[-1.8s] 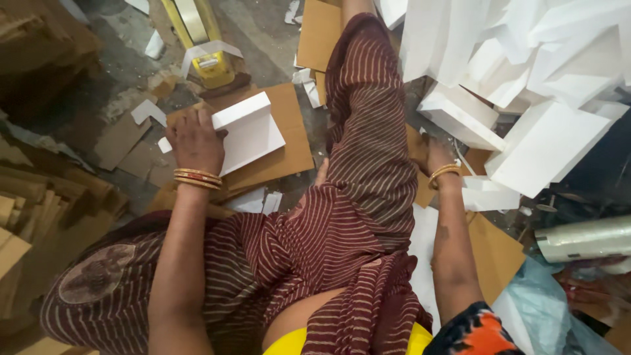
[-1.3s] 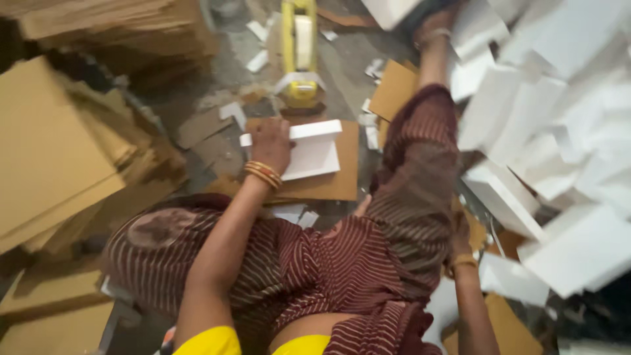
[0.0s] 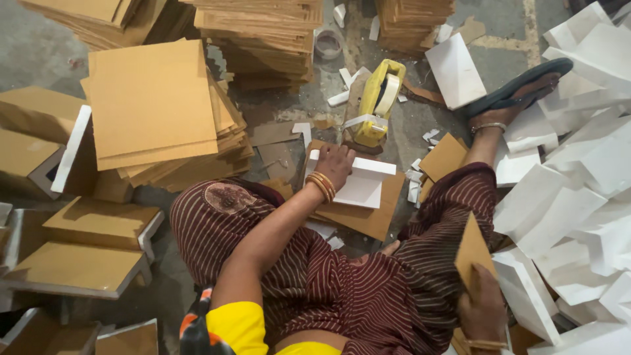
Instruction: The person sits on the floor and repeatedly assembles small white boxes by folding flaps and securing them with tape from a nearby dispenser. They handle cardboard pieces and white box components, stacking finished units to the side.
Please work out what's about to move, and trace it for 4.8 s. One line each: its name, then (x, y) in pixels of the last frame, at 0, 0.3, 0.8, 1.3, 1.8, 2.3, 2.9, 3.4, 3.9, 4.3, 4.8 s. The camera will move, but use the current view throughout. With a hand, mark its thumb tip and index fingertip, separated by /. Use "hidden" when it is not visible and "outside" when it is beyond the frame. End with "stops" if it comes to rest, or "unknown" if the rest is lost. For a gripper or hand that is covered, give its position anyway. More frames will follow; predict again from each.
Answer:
white angled foam piece: (357, 177) (357, 180) (363, 184) (365, 185) (365, 175) (348, 171) (345, 164) (349, 160) (349, 161) (349, 162) (357, 172)
creased brown cardboard piece: (473, 254) (472, 248) (439, 187) (356, 210) (358, 199) (346, 194) (346, 187) (350, 184) (349, 185) (352, 187) (355, 197)
left hand: (349, 169)/(350, 158) (351, 169)/(351, 160) (355, 172)/(356, 169) (359, 189)/(367, 174) (364, 183)/(358, 166) (343, 169)/(346, 162) (349, 178)/(346, 157) (347, 175)/(350, 154) (347, 172)/(348, 156) (346, 168)/(349, 157) (353, 176)/(359, 166)
right hand: (473, 291)/(479, 267) (472, 281)/(476, 257) (445, 236)/(447, 212) (342, 226)/(341, 200) (345, 210)/(351, 197) (368, 193)/(381, 173) (387, 128)/(382, 130) (371, 187)/(369, 184) (388, 182)/(392, 170) (377, 154)/(371, 150) (390, 183)/(385, 178)

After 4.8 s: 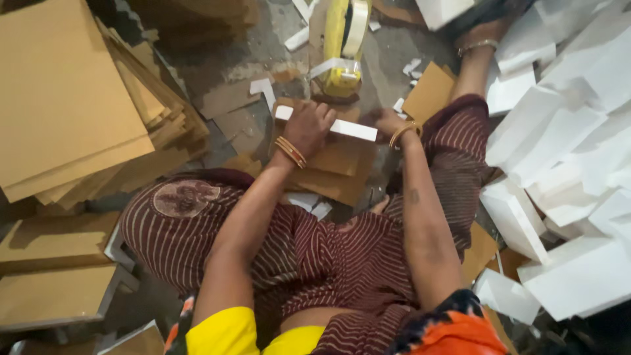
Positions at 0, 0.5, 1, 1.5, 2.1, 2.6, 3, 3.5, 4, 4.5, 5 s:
white angled foam piece: (329, 124) (339, 115) (352, 122) (377, 121) (373, 117) (367, 119) (365, 130) (368, 118) (336, 115) (309, 117) (313, 115)
creased brown cardboard piece: (330, 155) (335, 145) (346, 150) (377, 145) (378, 141) (361, 148) (356, 155) (361, 154) hidden hidden hidden
creased brown cardboard piece: hidden hidden hidden hidden hidden hidden hidden hidden (346, 148) (323, 143) (322, 145)
left hand: (325, 128)/(330, 117) (313, 110)/(317, 104) (326, 119)/(334, 105) (332, 121)/(339, 106) (348, 125)/(338, 108) (327, 122)/(334, 103) (326, 126)/(334, 113) (349, 128)/(346, 96) (329, 120)/(333, 104) (319, 124)/(321, 108) (322, 120)/(327, 107)
right hand: (367, 127)/(362, 122) (376, 140)/(379, 122) (363, 61)/(359, 62) (347, 138)/(346, 135) (341, 142)/(343, 136) (350, 95)/(352, 92) (364, 118)/(363, 115) (375, 134)/(385, 112) (362, 151)/(358, 146) (373, 67)/(369, 70) (351, 139)/(347, 136)

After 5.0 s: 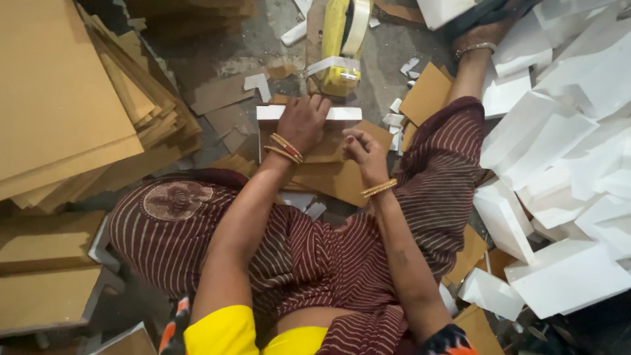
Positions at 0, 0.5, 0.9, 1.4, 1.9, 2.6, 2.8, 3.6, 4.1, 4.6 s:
white angled foam piece: (312, 113) (312, 112) (313, 111) (322, 120) (327, 122) (349, 115) (353, 116) (372, 119) (365, 118) (361, 130)
creased brown cardboard piece: (320, 144) (322, 143) (325, 142) (327, 153) (328, 155) (346, 145) (346, 146) (376, 144) (355, 147) (355, 158)
left hand: (321, 118)/(326, 106) (324, 116)/(329, 104) (322, 120)/(328, 105) (333, 131)/(341, 114) (339, 130)/(345, 120) (323, 119)/(327, 104) (325, 119)/(330, 106) (341, 126)/(334, 104) (321, 122)/(322, 110) (326, 128)/(323, 112)
right hand: (350, 138)/(346, 135) (355, 129)/(363, 124) (353, 93)/(349, 90) (359, 118)/(353, 116) (356, 146)/(356, 125) (360, 57)/(356, 58) (357, 93)/(354, 94) (338, 138)/(341, 132) (345, 97)/(344, 93) (363, 112)/(361, 110)

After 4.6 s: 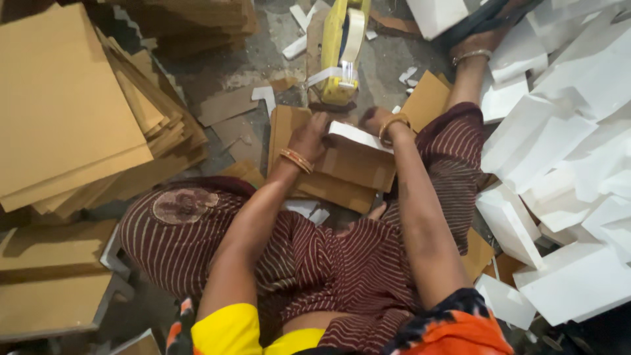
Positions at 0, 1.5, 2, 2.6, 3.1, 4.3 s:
brown cardboard sheet: (337, 189) (337, 189) (337, 189) (337, 189) (356, 134) (349, 124)
white angled foam piece: (536, 143) (536, 143) (538, 143) (338, 169) (345, 171) (333, 153)
left hand: (328, 136)/(326, 121) (334, 151)/(337, 121) (330, 158)/(335, 118) (350, 156)/(345, 128) (319, 149)/(330, 141) (307, 141)/(309, 120)
right hand: (364, 121)/(362, 119) (388, 144)/(411, 118) (536, 169)/(577, 172) (371, 175)/(369, 154) (374, 147)/(377, 135) (351, 150)/(375, 118)

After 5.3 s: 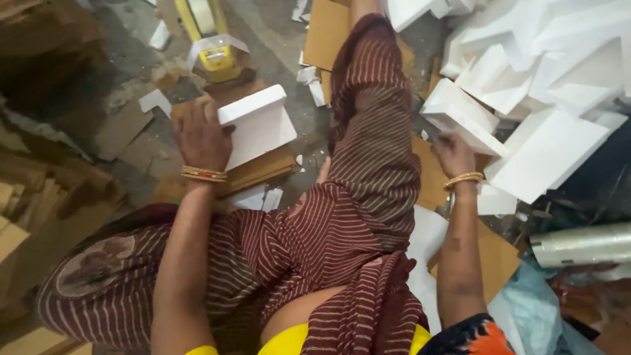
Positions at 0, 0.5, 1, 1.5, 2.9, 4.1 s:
white angled foam piece: (248, 122) (250, 121) (250, 121) (249, 123) (232, 114) (233, 116)
creased brown cardboard piece: (429, 176) (428, 177) (489, 154) (391, 150) (247, 149) (247, 146)
left hand: (229, 127)/(212, 102) (230, 128)/(211, 106) (230, 127)/(211, 105) (231, 128)/(212, 105) (236, 126)/(223, 108) (234, 132)/(223, 115)
right hand: (435, 143)/(442, 135) (422, 168)/(441, 144) (495, 165)/(513, 157) (395, 182)/(385, 158) (276, 160)/(254, 141) (269, 123)/(277, 87)

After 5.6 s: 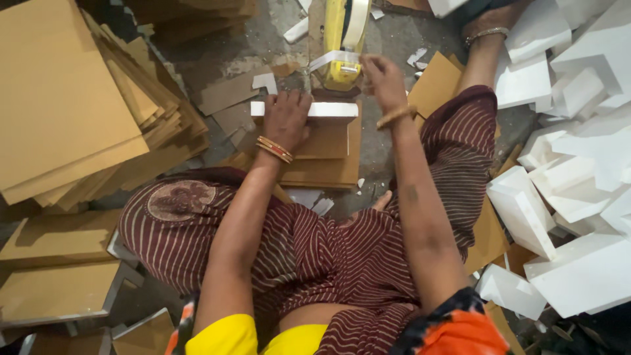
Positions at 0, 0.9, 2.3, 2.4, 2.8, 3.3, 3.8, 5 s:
white angled foam piece: (308, 109) (311, 106) (327, 115) (327, 113) (354, 112) (356, 115) (371, 111) (367, 124)
creased brown cardboard piece: (315, 138) (319, 137) (326, 144) (327, 144) (344, 141) (340, 144) (375, 140) (357, 149)
left hand: (305, 125)/(308, 101) (315, 121)/(312, 98) (322, 117)/(327, 108) (322, 118)/(328, 107) (314, 111)/(318, 100) (327, 115)/(333, 96) (331, 122)/(338, 100) (324, 115)/(328, 107)
right hand: (365, 61)/(361, 61) (350, 123)/(353, 120) (366, 119)/(364, 103) (360, 138)/(363, 117) (408, 103)/(399, 81) (351, 117)/(351, 110) (338, 133)/(336, 127) (359, 110)/(359, 105)

